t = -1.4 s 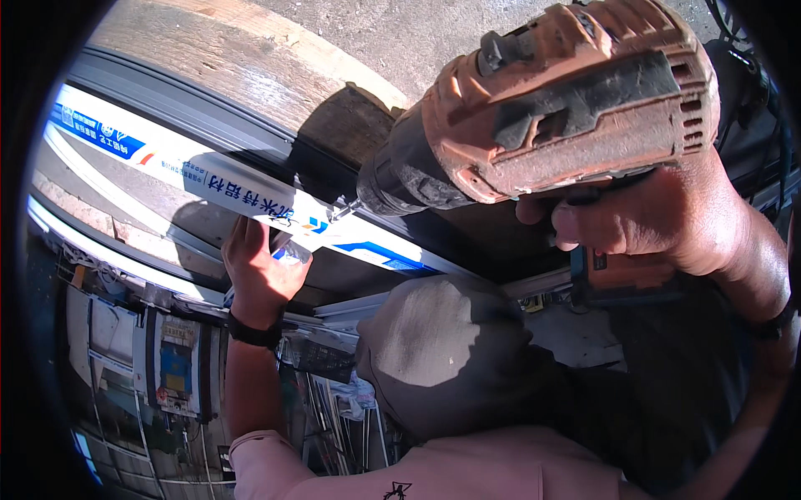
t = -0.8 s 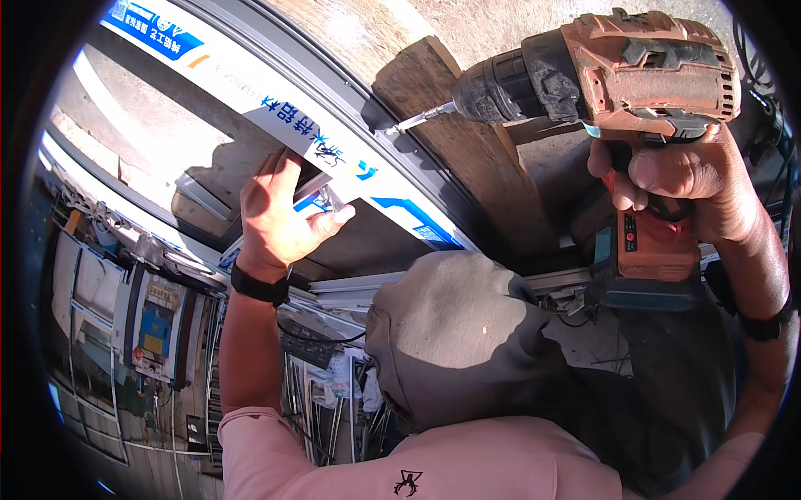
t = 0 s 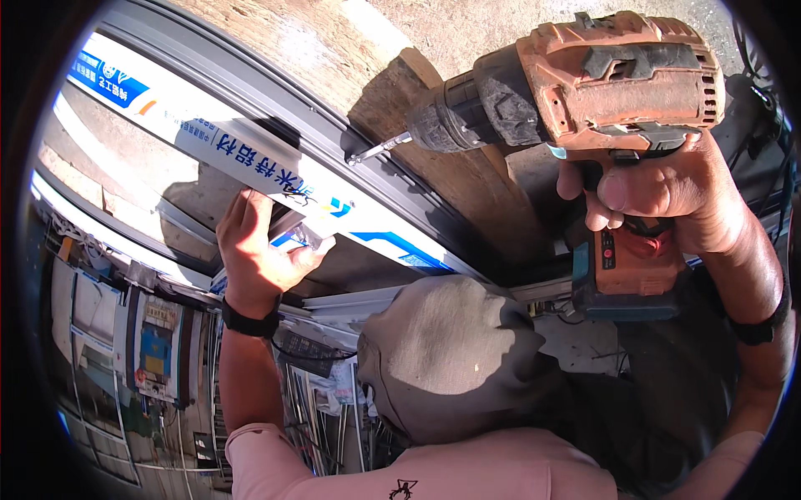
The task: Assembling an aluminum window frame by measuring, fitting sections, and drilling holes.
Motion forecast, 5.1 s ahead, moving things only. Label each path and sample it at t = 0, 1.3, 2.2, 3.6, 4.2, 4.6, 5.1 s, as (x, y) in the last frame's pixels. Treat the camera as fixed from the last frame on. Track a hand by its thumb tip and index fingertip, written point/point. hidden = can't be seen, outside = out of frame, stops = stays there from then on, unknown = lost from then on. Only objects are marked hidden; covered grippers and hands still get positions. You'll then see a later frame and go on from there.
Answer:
orange cordless drill: (607, 119) (614, 163) (616, 157) (657, 166) (697, 66) (651, 36) (647, 42)
left hand: (327, 234)/(283, 188) (341, 238)/(293, 182) (339, 242)/(294, 183) (330, 211)/(273, 199) (273, 227)/(239, 207) (281, 249)/(245, 222) (287, 266)/(251, 232)
right hand: (611, 189)/(567, 125) (624, 210)/(579, 182) (615, 218)/(585, 182) (647, 223)/(612, 118) (707, 85)/(659, 26) (652, 43)/outside (672, 66)/(637, 29)

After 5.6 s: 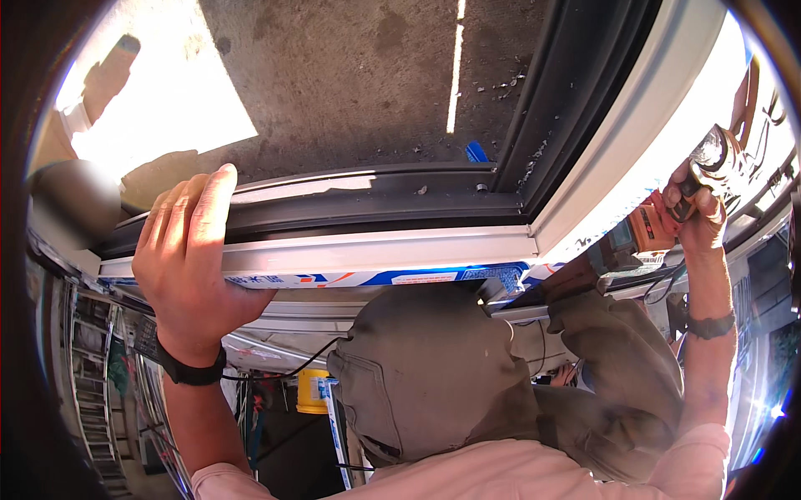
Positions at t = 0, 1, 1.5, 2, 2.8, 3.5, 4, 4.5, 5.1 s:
orange cordless drill: (695, 181) (684, 162) (690, 143) (695, 144) (697, 279) (658, 272) (655, 262) (653, 270) (655, 271)
left hand: (265, 243)/(230, 166) (296, 222)/(239, 176) (358, 315)/(351, 293) (356, 312)/(350, 293) (397, 265)/(373, 205) (397, 272)/(353, 188) (365, 265)/(319, 200) (381, 281)/(335, 189) (306, 252)/(331, 206)
right hand: (704, 195)/(680, 161) (706, 166)/(690, 136) (703, 147)/(692, 124) (708, 145)/(698, 117) (726, 285)/(714, 230) (672, 304)/(633, 265) (663, 296)/(625, 258) (661, 304)/(628, 265) (663, 305)/(629, 269)

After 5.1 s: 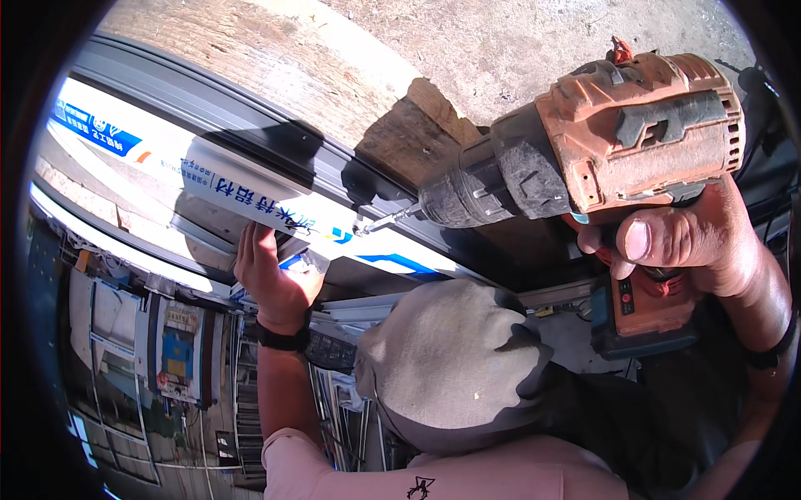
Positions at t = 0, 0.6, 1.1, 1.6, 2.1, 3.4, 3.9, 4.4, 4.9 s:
orange cordless drill: (619, 169) (619, 163) (619, 189) (640, 194) (621, 189) (659, 158) (660, 151) (680, 157) (664, 165)
left hand: (310, 247)/(276, 222) (310, 250)/(275, 216) (316, 237)/(278, 206) (314, 236)/(277, 202) (329, 245)/(306, 206) (336, 221)/(316, 169) (341, 222)/(319, 179) (341, 218)/(326, 175) (338, 216)/(321, 178)
right hand: (624, 236)/(591, 180) (620, 232)/(588, 178) (624, 239)/(601, 199) (621, 248)/(596, 207) (624, 243)/(596, 217) (684, 208)/(651, 157) (687, 202)/(651, 129) (686, 213)/(661, 137) (681, 222)/(653, 155)

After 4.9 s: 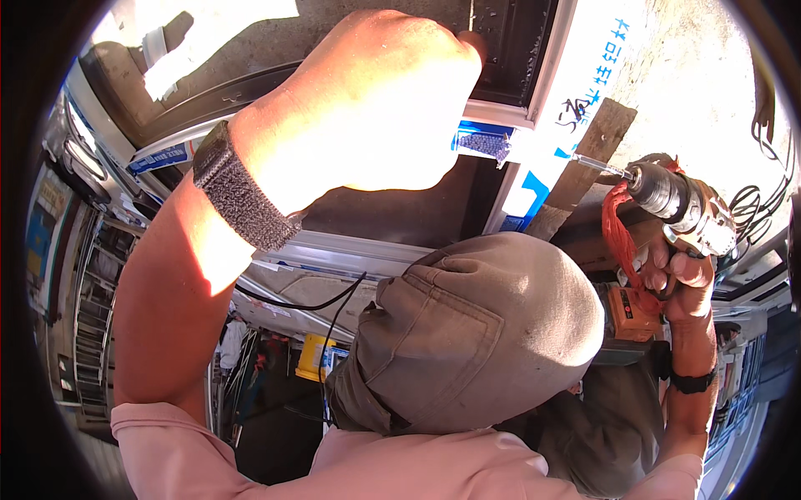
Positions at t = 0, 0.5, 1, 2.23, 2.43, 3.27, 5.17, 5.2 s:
orange cordless drill: (676, 231) (673, 229) (680, 228) (681, 252) (678, 250) (674, 235) (680, 250) (680, 247)
left hand: (424, 114)/(449, 65) (425, 114)/(441, 67) (418, 123)/(429, 69) (376, 87)/(396, 20) (323, 86)/(336, 23) (326, 105)/(339, 38) (336, 106)/(336, 49) (338, 107)/(337, 49)
right hand: (681, 262)/(664, 222) (680, 258)/(664, 217) (676, 262)/(661, 218) (691, 239)/(670, 215) (688, 249)/(667, 216) (677, 276)/(662, 230) (683, 289)/(662, 242) (684, 290)/(660, 238)

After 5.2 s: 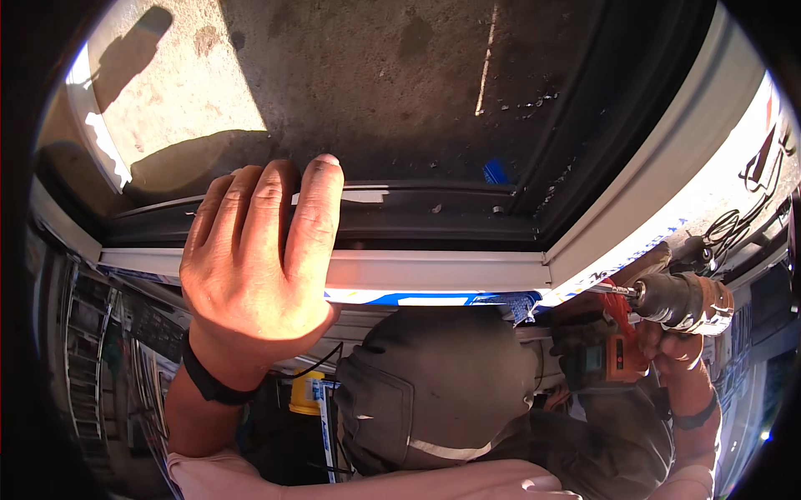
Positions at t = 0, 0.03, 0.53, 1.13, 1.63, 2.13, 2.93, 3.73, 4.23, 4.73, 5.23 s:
orange cordless drill: (670, 315) (670, 315) (663, 302) (664, 292) (672, 299) (677, 285) (717, 236) (677, 228) stops
left hand: (333, 232)/(322, 156) (335, 232)/(324, 157) (328, 230)/(324, 147) (320, 211)/(321, 135) (304, 203)/(319, 133) (316, 183)/(318, 116) (362, 166)/(350, 103) (177, 201)/(129, 229) (135, 215)/(105, 210) (448, 234)/(454, 183) (502, 200)/(490, 198)
right hand: (670, 348)/(652, 299) (671, 351)/(650, 298) (664, 337)/(649, 287) (660, 320)/(650, 292) (669, 325)/(655, 298) (684, 309)/(670, 271) (678, 241)/(737, 207) (657, 210)/(686, 168) (586, 260)/(538, 235) (586, 302)/(572, 287) (586, 303)/(585, 283)

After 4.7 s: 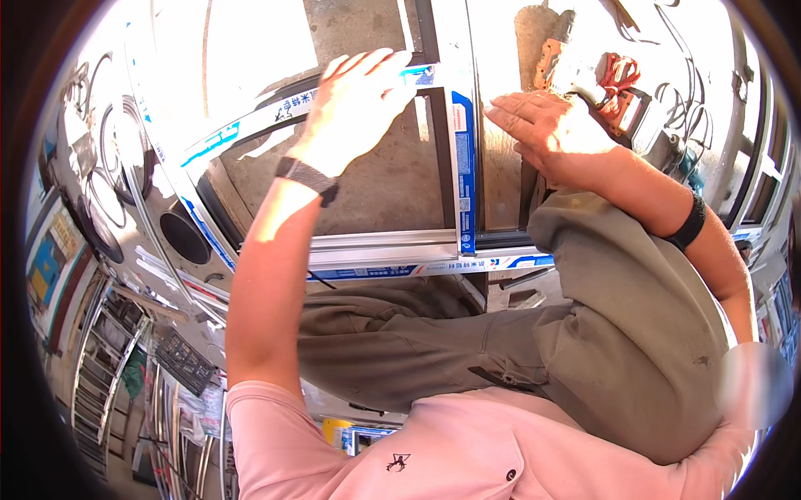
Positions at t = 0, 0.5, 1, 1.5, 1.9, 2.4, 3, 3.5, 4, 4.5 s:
left hand: (401, 83)/(398, 62) (426, 69)/(423, 75) (413, 64)/(408, 65) (428, 79)/(423, 67) (431, 68)/(423, 67) (429, 59)/(427, 62) (445, 94)/(432, 70) (486, 116)/(430, 92) (483, 130)/(447, 106) (433, 81)/(431, 80)
right hand: (526, 136)/(497, 114) (549, 169)/(532, 141) (571, 165)/(562, 136) (591, 153)/(581, 122) (588, 154)/(576, 126) (589, 157)/(576, 129) (575, 140)/(555, 104) (457, 42)/(444, 36) (440, 50)/(428, 47) (479, 29)/outside

